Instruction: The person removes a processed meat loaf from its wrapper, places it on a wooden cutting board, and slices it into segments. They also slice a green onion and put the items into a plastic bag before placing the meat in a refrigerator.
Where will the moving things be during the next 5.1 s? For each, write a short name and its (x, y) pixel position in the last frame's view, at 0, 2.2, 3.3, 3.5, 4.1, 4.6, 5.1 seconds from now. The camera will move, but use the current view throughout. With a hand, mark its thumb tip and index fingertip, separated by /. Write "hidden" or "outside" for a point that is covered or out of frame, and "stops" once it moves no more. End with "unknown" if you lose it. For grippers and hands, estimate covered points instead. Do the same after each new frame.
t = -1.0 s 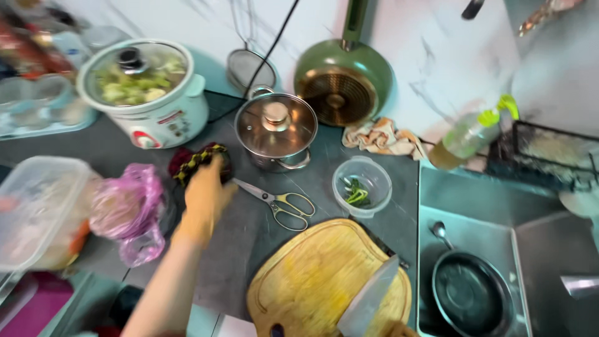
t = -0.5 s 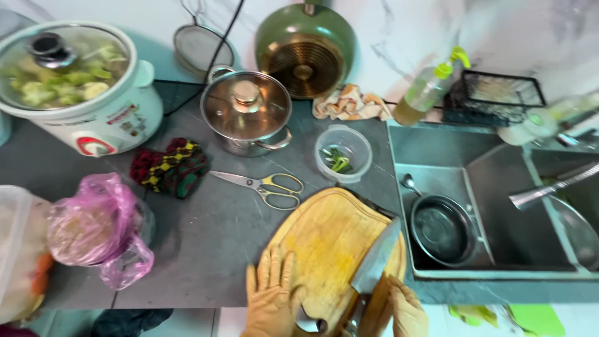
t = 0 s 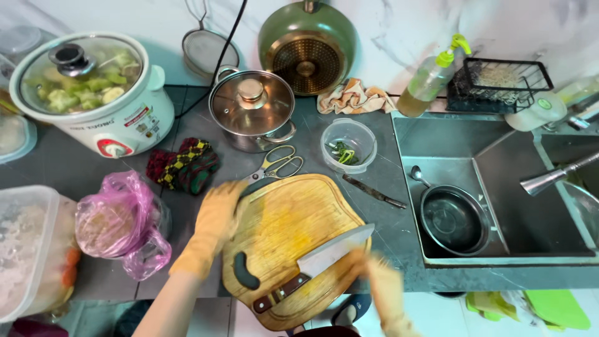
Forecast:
wooden cutting board: (295, 245) (421, 217) outside stops
large kitchen knife with wooden handle: (318, 260) (318, 260) (318, 260) (293, 232) (276, 228) (279, 223) (251, 195)
kitchen scissors: (271, 167) (438, 219) hidden hidden hidden hidden (414, 235)
pink plastic bag: (122, 221) (122, 221) (122, 221) (122, 221) (57, 214) (161, 245) (255, 236)
round pale meat loaf: hidden hidden hidden hidden hidden (167, 271) (230, 286)
left hand: (250, 205)/(250, 188) (372, 268)/(354, 240) (213, 258)/(175, 219) (164, 235)/(96, 204) (35, 246)/(13, 213) (116, 310)/(130, 241) (220, 271)/(238, 265)
right hand: (368, 277)/(359, 270) (438, 221)/(431, 222) (306, 256)/(300, 274) (295, 258)/(277, 257) (265, 255)/(284, 247) (277, 237)/(293, 217) (252, 174)/(238, 154)

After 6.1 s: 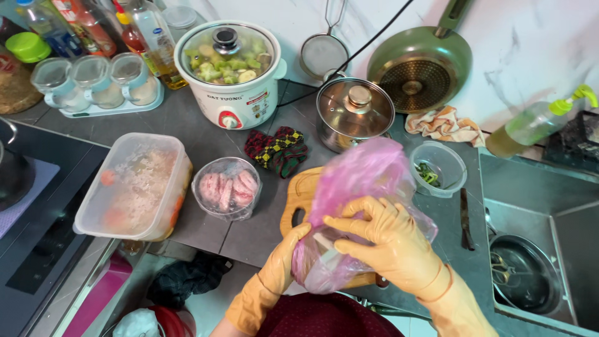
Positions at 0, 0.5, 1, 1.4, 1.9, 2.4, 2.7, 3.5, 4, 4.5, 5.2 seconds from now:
pink plastic bag: (360, 206) (356, 235) (346, 254) (346, 261) (376, 254) (347, 237) (346, 230) (327, 241) (334, 231) (335, 222) (335, 222)
round pale meat loaf: (318, 257) (328, 264) (339, 241) (335, 244) (349, 247) (327, 228) (331, 229) (346, 230) (405, 233) (425, 228) (433, 227)
clear plastic wrap: hidden hidden hidden (369, 243) (409, 235) (558, 252) (532, 272) stops
banana leaf wrapping pieces: hidden hidden hidden (335, 242) (349, 245) (327, 227) (333, 226) hidden hidden (407, 251) (411, 253)
left hand: (317, 227)/(334, 220) (329, 248)/(337, 245) (314, 232)/(344, 227) (369, 212)/(344, 264) (328, 243)/(347, 238) (308, 220)/(319, 204) (328, 225)/(322, 216) (299, 219)/(312, 216) (291, 219)/(296, 218) (300, 249)/(264, 200) (365, 225)/(360, 199)
right hand: (341, 251)/(329, 228) (355, 256)/(347, 254) (372, 234)/(370, 250) (406, 239)/(401, 236) (467, 231)/(457, 237) outside (474, 257)/(473, 242) (360, 246)/(359, 238) (430, 243)/(419, 230) (453, 239)/(431, 219) (464, 241)/(443, 218)

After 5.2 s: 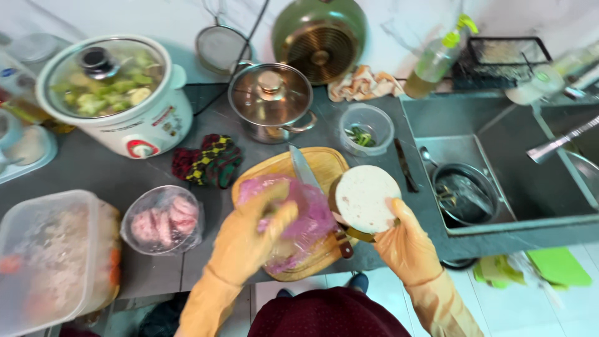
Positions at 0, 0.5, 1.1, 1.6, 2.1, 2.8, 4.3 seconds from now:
round pale meat loaf: (366, 199) (380, 204) (442, 199) (466, 187) (463, 188) (464, 189) (449, 181)
banana leaf wrapping pieces: (354, 231) (415, 209) (478, 185) (483, 170) (503, 181) (479, 181) (469, 183)
left hand: (300, 224)/(293, 196) (373, 218)/(359, 200) (433, 208)/(433, 199) (461, 197)/(446, 179) (459, 197)/(451, 192) (460, 199)/(447, 182) (438, 186)/(447, 179)
right hand: (394, 205)/(373, 187) (405, 222)/(420, 193) (504, 185)/(499, 185) (505, 198)/(514, 179) (527, 179)/(523, 177) (498, 182)/(490, 180) (488, 182)/(481, 185)

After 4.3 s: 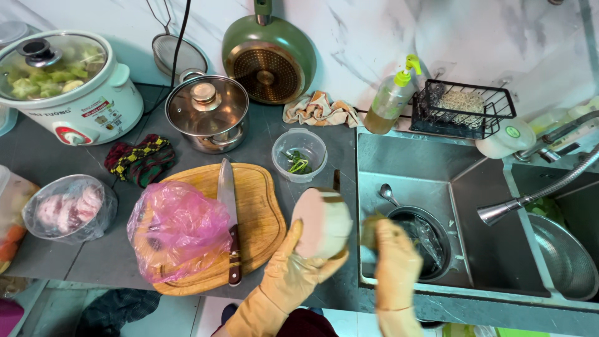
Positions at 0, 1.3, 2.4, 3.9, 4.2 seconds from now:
round pale meat loaf: (321, 224) (313, 235) (325, 250) (322, 246) (320, 241)
banana leaf wrapping pieces: (372, 231) (404, 230) (316, 223) (404, 230) (404, 230)
left hand: (301, 227)/(325, 222) (298, 238)/(309, 223) (324, 257)/(316, 216) (317, 255)/(308, 222) (320, 258)/(305, 218)
right hand: (387, 233)/(381, 236) (405, 230)/(441, 211) (359, 237)/(359, 229) (365, 248)/(362, 244) (360, 245)/(358, 239)

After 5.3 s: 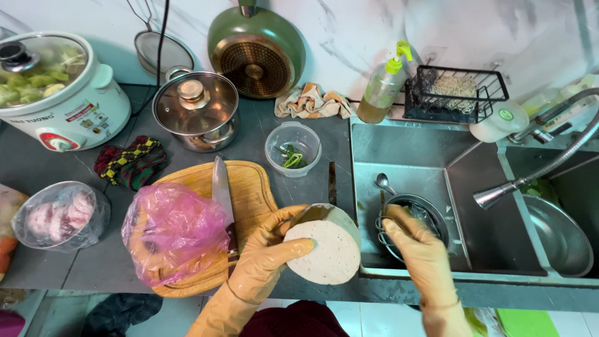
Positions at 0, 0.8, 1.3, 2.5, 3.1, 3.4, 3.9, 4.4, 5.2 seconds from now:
round pale meat loaf: (323, 245) (318, 255) (306, 247) (315, 245) (317, 239) (317, 245) (326, 251) (341, 256) (316, 249)
banana leaf wrapping pieces: (397, 215) (338, 248) (419, 218) (363, 222) (402, 234) (402, 234) (402, 234) (359, 220) (384, 222)
left hand: (311, 249)/(312, 216) (315, 250)/(322, 219) (319, 261)/(306, 207) (336, 282)/(304, 197) (335, 274)/(312, 192) (336, 281)/(314, 196) (341, 293)/(331, 202) (350, 297)/(355, 220) (303, 261)/(320, 208)
right hand: (389, 233)/(394, 216) (351, 244)/(344, 259) (421, 225)/(431, 226) (375, 223)/(376, 226) (337, 250)/(341, 231) (340, 240)/(338, 240) (363, 236)/(357, 213) (373, 226)/(369, 223) (389, 230)/(434, 220)

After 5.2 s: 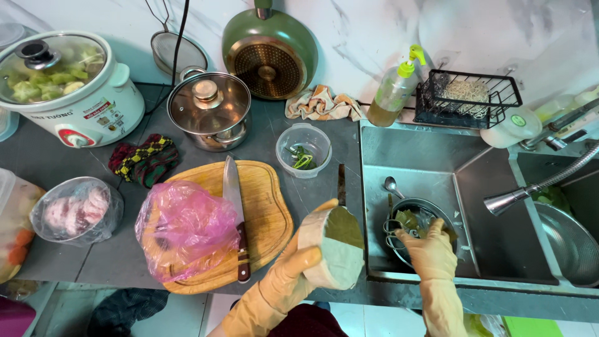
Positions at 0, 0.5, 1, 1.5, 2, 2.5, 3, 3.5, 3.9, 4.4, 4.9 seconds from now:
round pale meat loaf: (331, 248) (323, 249) (314, 233) (330, 253) (333, 264) (324, 234) (318, 230) (317, 229) (318, 227) (323, 224) (312, 223)
left hand: (320, 259)/(335, 208) (287, 235)/(336, 218) (271, 208)/(343, 213) (294, 222)/(365, 246) (294, 230)/(367, 249) (288, 213)/(348, 221) (280, 212)/(338, 214) (279, 211)/(341, 217) (282, 208)/(339, 213) (288, 205)/(343, 210) (274, 203)/(349, 215)
right hand: (399, 232)/(444, 223) (376, 233)/(374, 216) (358, 262)/(361, 239) (379, 234)/(380, 238) (415, 216)/(423, 208) (341, 271)/(347, 237) (357, 283)/(365, 247) (350, 271)/(345, 263) (343, 269)/(349, 254) (347, 264)/(347, 262) (414, 242)/(425, 219)

